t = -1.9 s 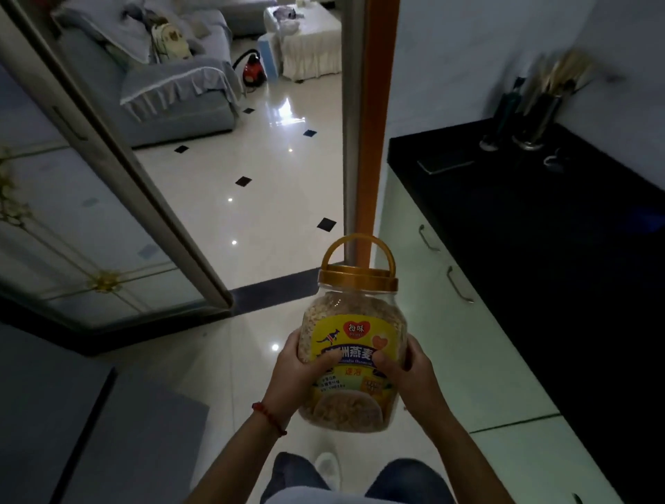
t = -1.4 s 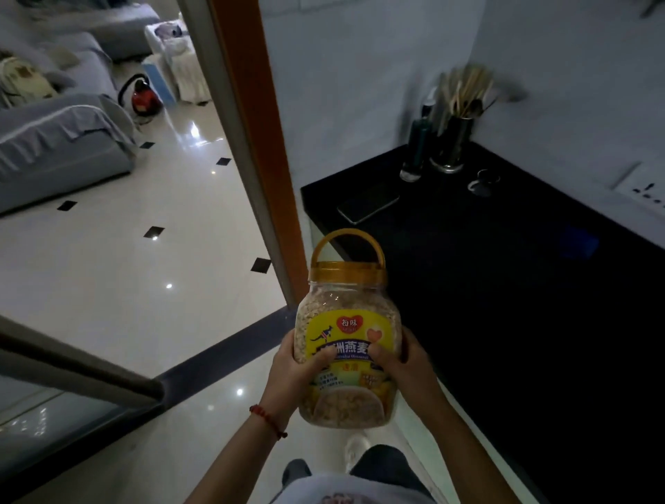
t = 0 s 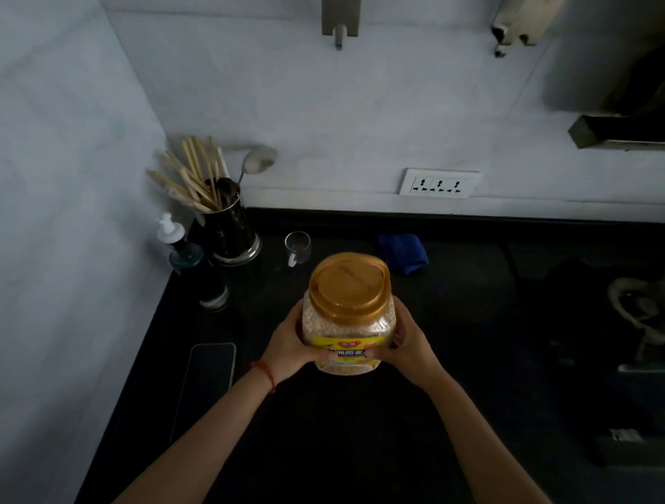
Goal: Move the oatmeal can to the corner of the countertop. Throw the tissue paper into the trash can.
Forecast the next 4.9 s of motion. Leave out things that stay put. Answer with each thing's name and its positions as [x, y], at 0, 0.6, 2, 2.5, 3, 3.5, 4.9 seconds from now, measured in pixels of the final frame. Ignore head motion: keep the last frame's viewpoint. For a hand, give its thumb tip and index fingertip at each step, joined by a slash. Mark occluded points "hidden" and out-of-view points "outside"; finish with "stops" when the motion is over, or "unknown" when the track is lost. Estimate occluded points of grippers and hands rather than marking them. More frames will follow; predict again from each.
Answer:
oatmeal jar with gold lid and yellow label: [349, 317] [353, 269] [339, 229] [339, 229] hidden hidden hidden
left hand: [343, 358]/[325, 298] [345, 285]/[324, 246] [377, 350]/[379, 333] outside outside outside outside
right hand: [361, 352]/[379, 292] [366, 281]/[385, 237] [468, 399]/[482, 387] outside outside outside outside

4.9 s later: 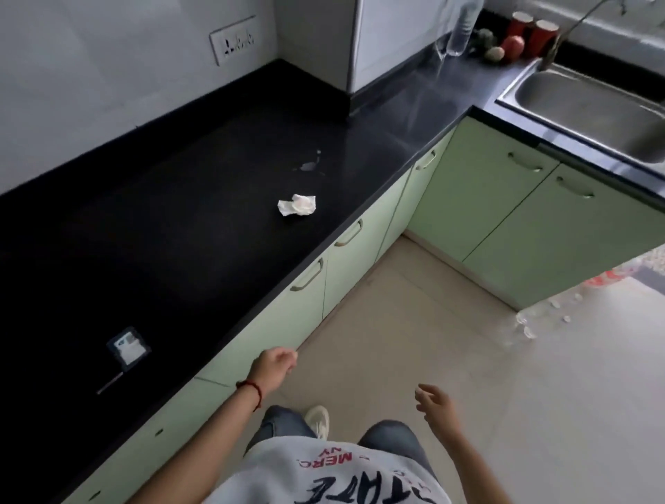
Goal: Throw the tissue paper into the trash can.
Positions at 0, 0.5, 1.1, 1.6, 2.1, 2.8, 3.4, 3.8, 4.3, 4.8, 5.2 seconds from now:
crumpled white tissue: [297, 206] [297, 206] [291, 215] [318, 221] [473, 277] [661, 427] outside outside outside outside outside
left hand: [299, 352]/[297, 367] [288, 251]/[285, 247] [281, 246]/[268, 253] [287, 252]/[277, 256] [398, 234]/[390, 229] [570, 296]/[558, 293] outside outside outside outside outside
right hand: [416, 393]/[416, 391] [385, 247]/[382, 247] [300, 211]/[291, 200] [327, 209]/[322, 209] [483, 272]/[483, 268] outside outside outside outside outside outside

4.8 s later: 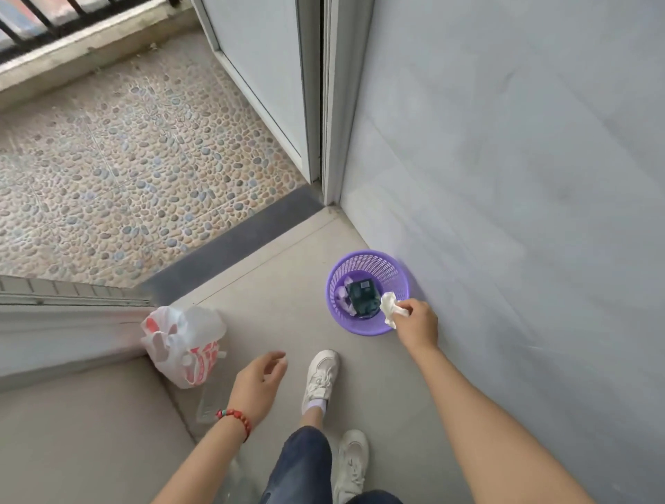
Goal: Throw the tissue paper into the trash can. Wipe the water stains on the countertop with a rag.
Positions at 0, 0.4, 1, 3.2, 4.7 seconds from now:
crumpled white tissue: [391, 308] [378, 291] [378, 291] hidden hidden
left hand: [284, 358]/[287, 353] [301, 333]/[300, 328] [350, 377]/[346, 369] outside unknown
right hand: [399, 313]/[395, 307] [401, 299]/[406, 287] [504, 497]/[506, 478] outside unknown

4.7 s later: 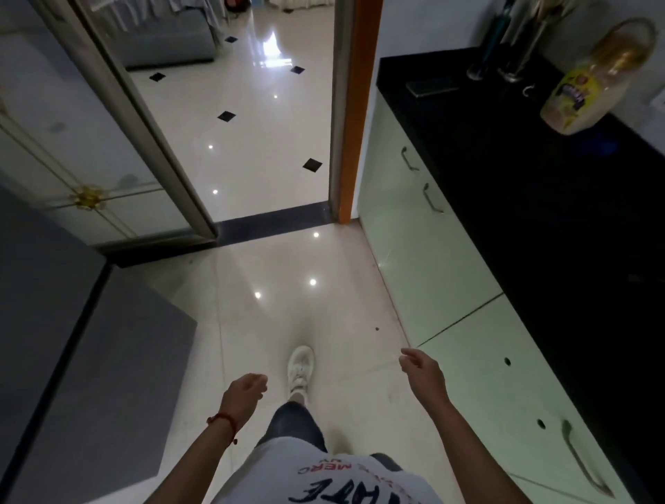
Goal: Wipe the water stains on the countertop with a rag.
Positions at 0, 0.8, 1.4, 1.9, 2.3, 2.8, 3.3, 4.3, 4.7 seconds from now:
blue rag: [630, 146] [630, 146] [630, 146] [630, 146] [587, 149] [541, 177] [466, 285] outside outside
left hand: [265, 380]/[270, 385] [395, 178]/[396, 183] [486, 134]/[483, 134] [487, 142]/[479, 150] [487, 142]/[480, 149] [489, 143]/[477, 156] [508, 213]/[504, 228] [431, 418]/[424, 408] outside
right hand: [400, 360]/[398, 354] [455, 230]/[454, 225] [523, 177]/[525, 179] [598, 139]/[611, 153] [589, 146]/[595, 155] [549, 176]/[558, 185] [461, 290]/[465, 298] outside outside

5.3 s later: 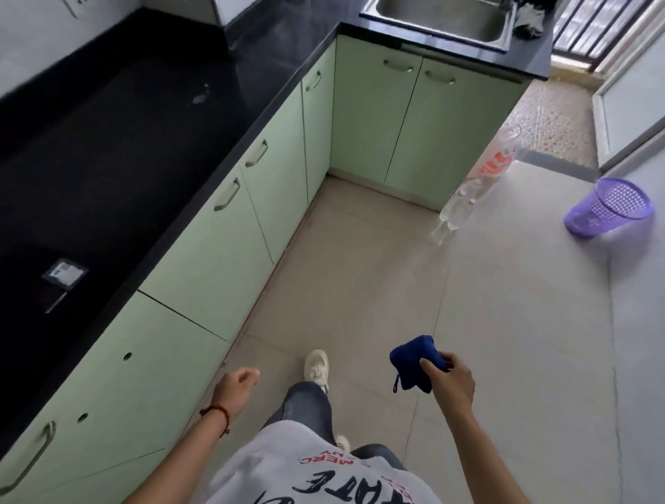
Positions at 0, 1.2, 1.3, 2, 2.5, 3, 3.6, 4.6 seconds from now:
blue rag: [417, 363] [312, 65] [290, 51] [228, 80] [214, 82] [209, 100] [159, 90] [207, 103]
left hand: [258, 374]/[260, 386] [256, 120]/[256, 121] [245, 117]/[242, 116] [203, 128]/[186, 131] [203, 130]/[185, 130] [200, 130]/[184, 135] [172, 141]/[164, 160] [179, 149]/[164, 158]
right hand: [424, 361]/[429, 355] [319, 67]/[319, 61] [297, 52]/[297, 50] [227, 81]/[226, 77] [217, 87]/[210, 84] [214, 100]/[206, 102] [164, 98]/[153, 86] [205, 99]/[197, 100]

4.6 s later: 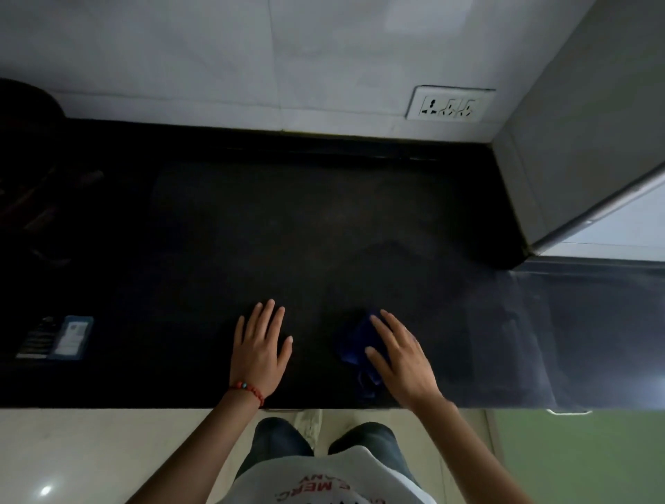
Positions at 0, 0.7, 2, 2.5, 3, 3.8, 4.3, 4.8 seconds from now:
blue rag: [364, 345] [358, 360] outside outside outside outside outside outside
left hand: [288, 336]/[279, 315] [289, 404]/[269, 376] outside outside outside outside outside outside
right hand: [368, 341]/[374, 312] [362, 345]/[363, 335] outside outside outside outside outside outside

